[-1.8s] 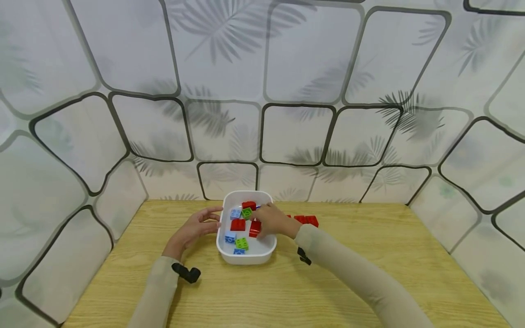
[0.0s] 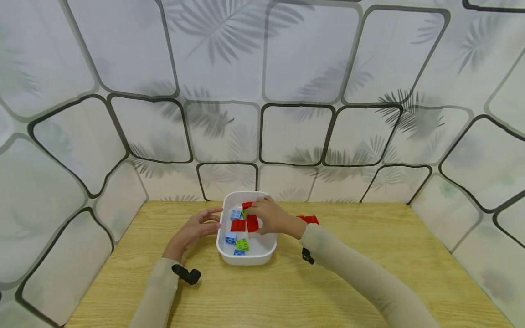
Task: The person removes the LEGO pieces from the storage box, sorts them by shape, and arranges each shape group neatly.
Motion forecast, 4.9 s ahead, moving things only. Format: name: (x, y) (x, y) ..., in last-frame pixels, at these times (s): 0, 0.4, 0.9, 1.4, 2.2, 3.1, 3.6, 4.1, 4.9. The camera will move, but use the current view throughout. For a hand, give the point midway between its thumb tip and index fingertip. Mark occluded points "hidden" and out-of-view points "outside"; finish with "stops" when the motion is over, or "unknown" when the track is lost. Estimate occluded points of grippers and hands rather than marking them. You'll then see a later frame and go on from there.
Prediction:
red LEGO brick: (253, 223) (266, 214) (298, 210) (321, 213) (327, 219) stops
right hand: (251, 224) (264, 214) (295, 212) (318, 214) (325, 219) (323, 220) (323, 221) (319, 218) (278, 204)

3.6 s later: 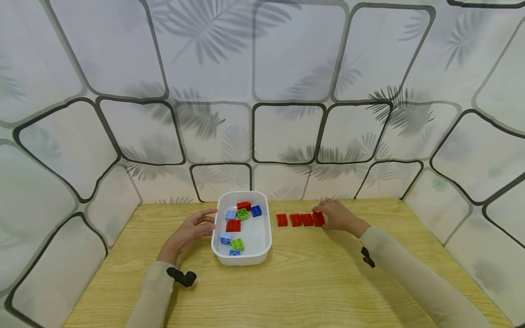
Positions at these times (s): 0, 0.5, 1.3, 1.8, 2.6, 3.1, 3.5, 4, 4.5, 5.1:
red LEGO brick: (234, 226) (234, 226) (234, 226) (234, 226) (233, 226) (235, 228) (240, 231) (243, 233) (245, 235) (245, 229)
right hand: (318, 218) (314, 216) (272, 203) (244, 214) (233, 227) (233, 230) (240, 233) (243, 235) (244, 238) (244, 232)

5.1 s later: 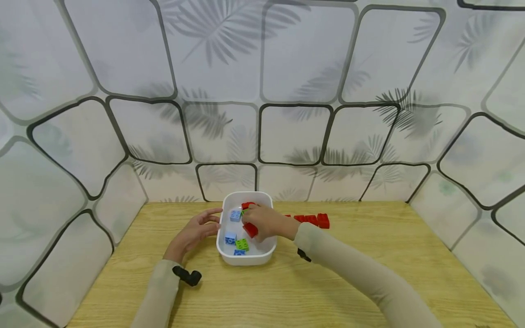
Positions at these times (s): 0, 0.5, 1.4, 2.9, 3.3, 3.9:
red LEGO brick: (250, 230) (263, 217) (315, 208) (337, 218) stops
right hand: (249, 232) (261, 218) (313, 210) (335, 220) stops

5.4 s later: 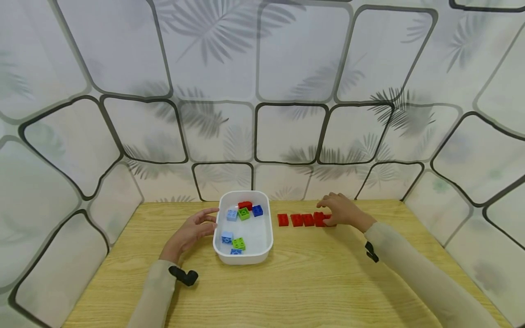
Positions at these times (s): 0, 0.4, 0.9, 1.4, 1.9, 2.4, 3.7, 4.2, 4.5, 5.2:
red LEGO brick: (245, 205) (245, 205) (245, 205) (245, 205) (245, 205) (241, 208) (246, 210) (244, 213) stops
right hand: (320, 214) (298, 205) (258, 203) (245, 207) (244, 207) (243, 208) (244, 211) (244, 214) (241, 217) (240, 218)

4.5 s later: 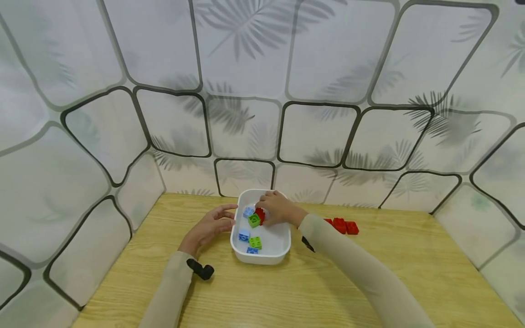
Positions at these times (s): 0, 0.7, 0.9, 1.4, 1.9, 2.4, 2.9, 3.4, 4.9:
red LEGO brick: (260, 215) (261, 216) (264, 212) (276, 210) (299, 205) (337, 209) (363, 215) (369, 221) (365, 226)
right hand: (259, 216) (258, 217) (263, 214) (274, 212) (296, 209) (334, 211) (360, 216) (367, 222) (361, 226)

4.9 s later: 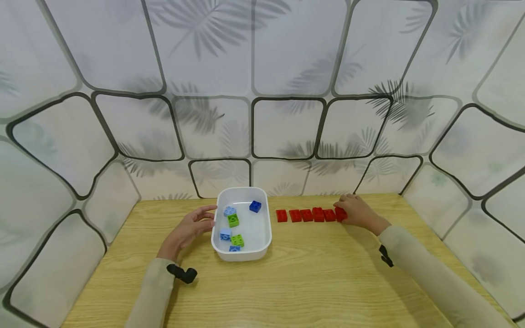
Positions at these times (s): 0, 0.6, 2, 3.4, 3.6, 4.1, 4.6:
right hand: (337, 214) (336, 214) (336, 214) (241, 228) (238, 234) (234, 243) (235, 244)

